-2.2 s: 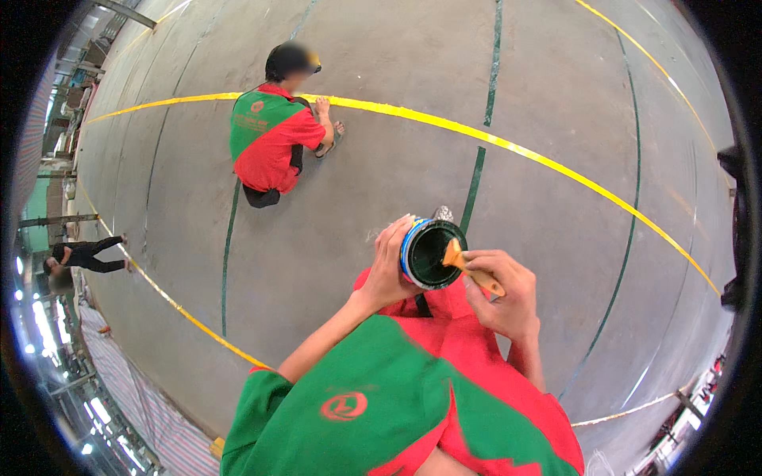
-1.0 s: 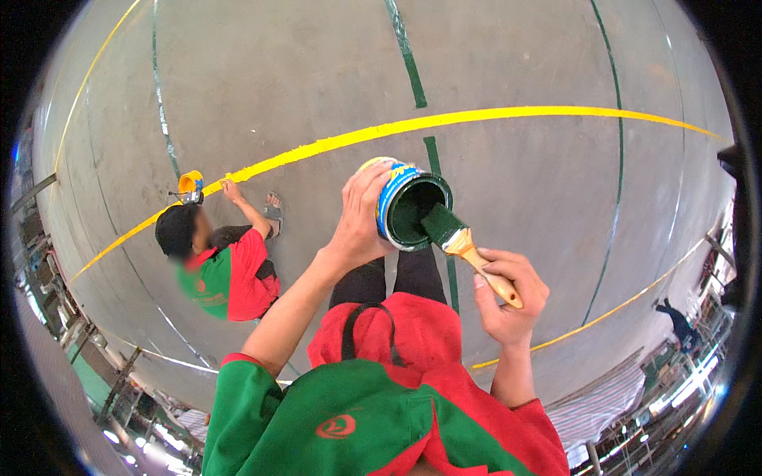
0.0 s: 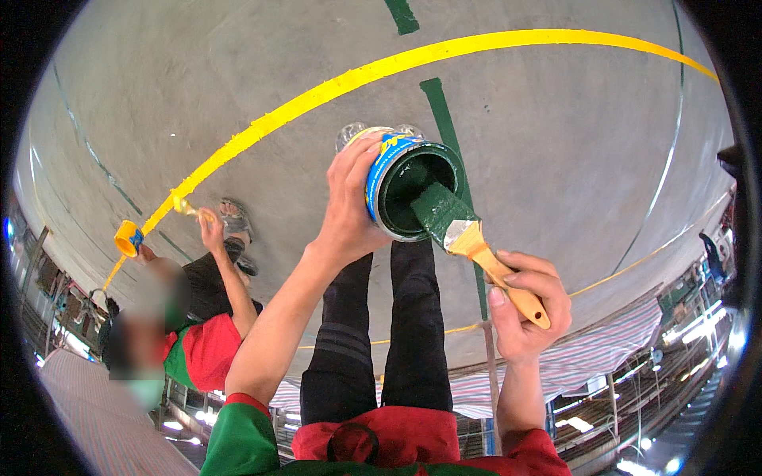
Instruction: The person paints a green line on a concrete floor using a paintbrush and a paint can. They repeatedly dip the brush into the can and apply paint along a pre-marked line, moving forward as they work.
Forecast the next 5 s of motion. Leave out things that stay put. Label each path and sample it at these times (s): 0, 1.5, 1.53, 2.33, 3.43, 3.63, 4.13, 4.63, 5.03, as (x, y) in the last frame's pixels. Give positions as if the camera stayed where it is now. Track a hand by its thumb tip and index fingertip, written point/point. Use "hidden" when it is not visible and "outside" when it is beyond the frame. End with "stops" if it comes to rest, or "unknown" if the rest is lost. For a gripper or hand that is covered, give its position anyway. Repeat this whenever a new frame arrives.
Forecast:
blue can of green paint: (407, 187) (366, 111) (363, 115) (355, 124) (360, 123) (361, 123) (363, 123) (364, 123) (369, 125)
wooden-handled paintbrush: (476, 249) (471, 104) (465, 104) (454, 91) (461, 88) (460, 87) (461, 88) (466, 102) (466, 107)
left hand: (415, 215)/(380, 145) (378, 133)/(348, 86) (375, 137)/(344, 90) (366, 150)/(329, 106) unknown
right hand: (490, 289)/(506, 279) (482, 121)/(487, 114) (476, 120)/(480, 113) (459, 104)/(461, 96) (464, 99)/(466, 92) (464, 99)/(466, 92) (468, 100)/(469, 95) (467, 104)/(468, 99) (465, 109)/(468, 107)

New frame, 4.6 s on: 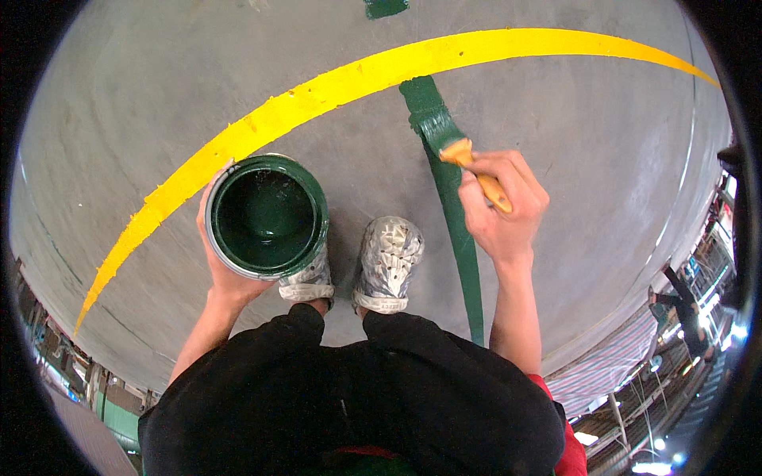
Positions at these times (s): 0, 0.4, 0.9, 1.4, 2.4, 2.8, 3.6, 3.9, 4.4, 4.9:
blue can of green paint: (267, 217) (273, 222) (225, 207) hidden hidden hidden hidden outside outside outside
wooden-handled paintbrush: (467, 164) (468, 175) (512, 244) hidden hidden hidden hidden hidden hidden outside
left hand: (297, 257)/(221, 183) (305, 256)/(227, 185) (264, 257)/(178, 166) unknown
right hand: (469, 166)/(473, 156) (464, 178)/(472, 175) (510, 257)/(516, 254) unknown

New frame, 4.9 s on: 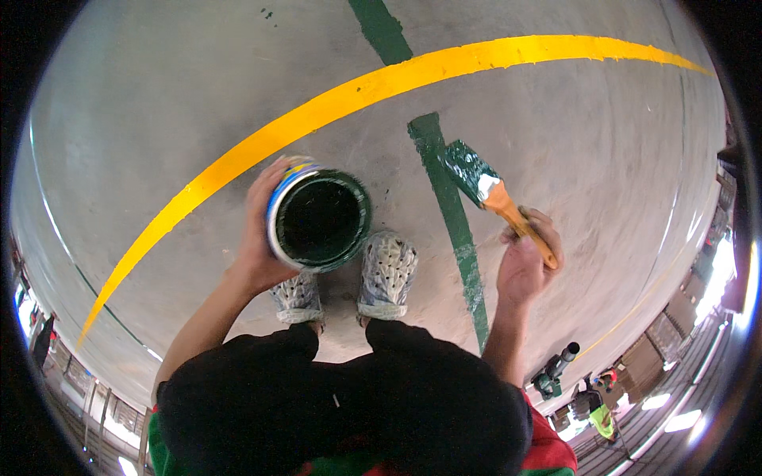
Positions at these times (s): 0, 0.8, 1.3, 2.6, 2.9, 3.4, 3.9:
blue can of green paint: (317, 217) (267, 215) stops
wooden-handled paintbrush: (502, 205) (447, 137) (444, 136) (463, 183) (453, 168) (445, 132) (445, 146)
left hand: (326, 251)/(285, 170) (295, 257)/(225, 179) stops
right hand: (522, 239)/(528, 219) (450, 162)/(457, 148) (449, 155)/(454, 143) (464, 188)/(467, 177) (455, 179)/(457, 170) (449, 148)/(453, 137) (444, 155)/(450, 146)

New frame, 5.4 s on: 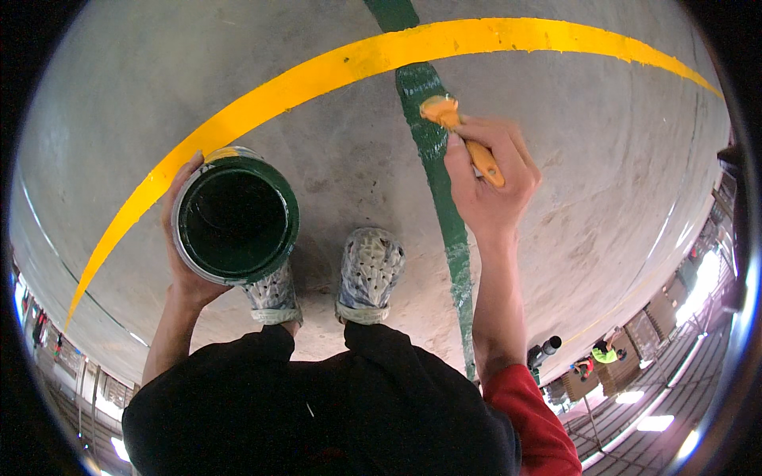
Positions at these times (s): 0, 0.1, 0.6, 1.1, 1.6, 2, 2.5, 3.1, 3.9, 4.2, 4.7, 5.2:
blue can of green paint: (235, 218) (232, 218) (219, 217) hidden outside outside outside (658, 407) (668, 366) (662, 358) (649, 349) (626, 311)
wooden-handled paintbrush: (452, 124) (462, 141) (462, 232) hidden hidden outside outside (658, 418) (666, 381) (661, 371) (647, 364) (623, 321)
right hand: (457, 140)/(463, 130) (464, 146)/(470, 137) (461, 245)/(465, 238) unknown

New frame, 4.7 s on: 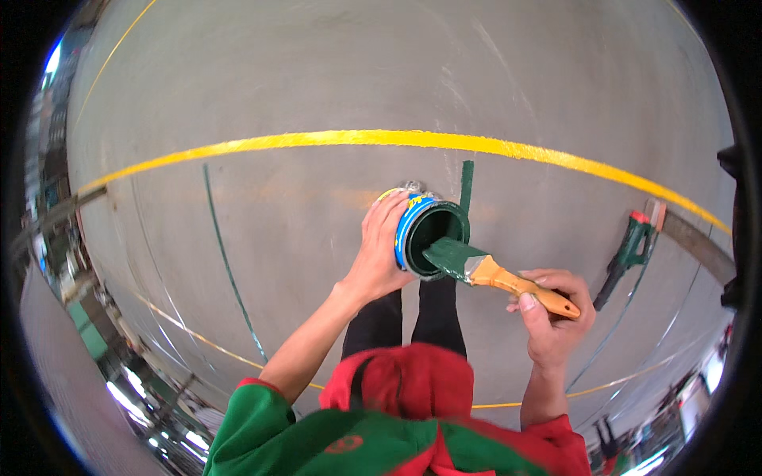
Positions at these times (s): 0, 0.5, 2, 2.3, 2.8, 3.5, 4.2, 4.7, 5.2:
blue can of green paint: (427, 236) (442, 180) (406, 170) (409, 169) (412, 170) (417, 171) (420, 173) stops
wooden-handled paintbrush: (498, 276) (479, 200) (476, 172) (476, 171) (477, 173) (479, 169) (477, 174) (479, 176) (476, 170)
left hand: (429, 265)/(407, 201) (433, 197)/(440, 158) (406, 188)/(394, 152) (410, 188)/(400, 151) unknown
right hand: (522, 295)/(537, 280) (496, 201)/(496, 203) (473, 182)/(476, 176) (474, 180)/(477, 175) (477, 179)/(479, 176) stops

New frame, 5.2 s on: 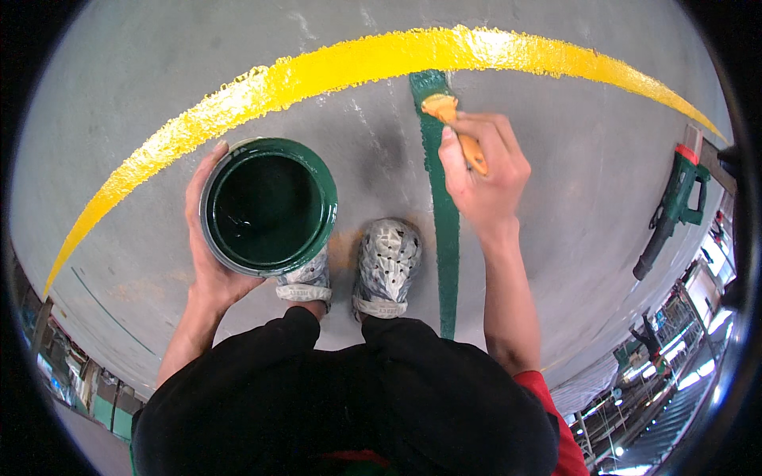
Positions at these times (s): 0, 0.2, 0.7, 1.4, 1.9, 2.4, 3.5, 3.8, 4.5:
blue can of green paint: (268, 207) (266, 206) (268, 208) (267, 206) (276, 208) (274, 209) (274, 209) (275, 209) (174, 186)
wooden-handled paintbrush: (450, 120) (457, 118) (458, 136) (472, 169) (475, 146) (461, 115) (462, 143) (462, 165) (469, 290)
left hand: (294, 256)/(211, 164) (294, 257)/(209, 163) (294, 255)/(211, 163) (294, 254)/(208, 160) (301, 260)/(220, 164) (299, 260)/(218, 164) (299, 258)/(216, 162) (300, 259)/(215, 162) (226, 257)/(135, 158)
right hand: (453, 136)/(460, 130) (460, 138)/(466, 134) (457, 135)/(463, 131) (477, 169)/(481, 169) (484, 159)/(489, 160) (467, 133)/(471, 128) (469, 151)/(472, 154) (472, 170)/(474, 175) (468, 284)/(476, 290)

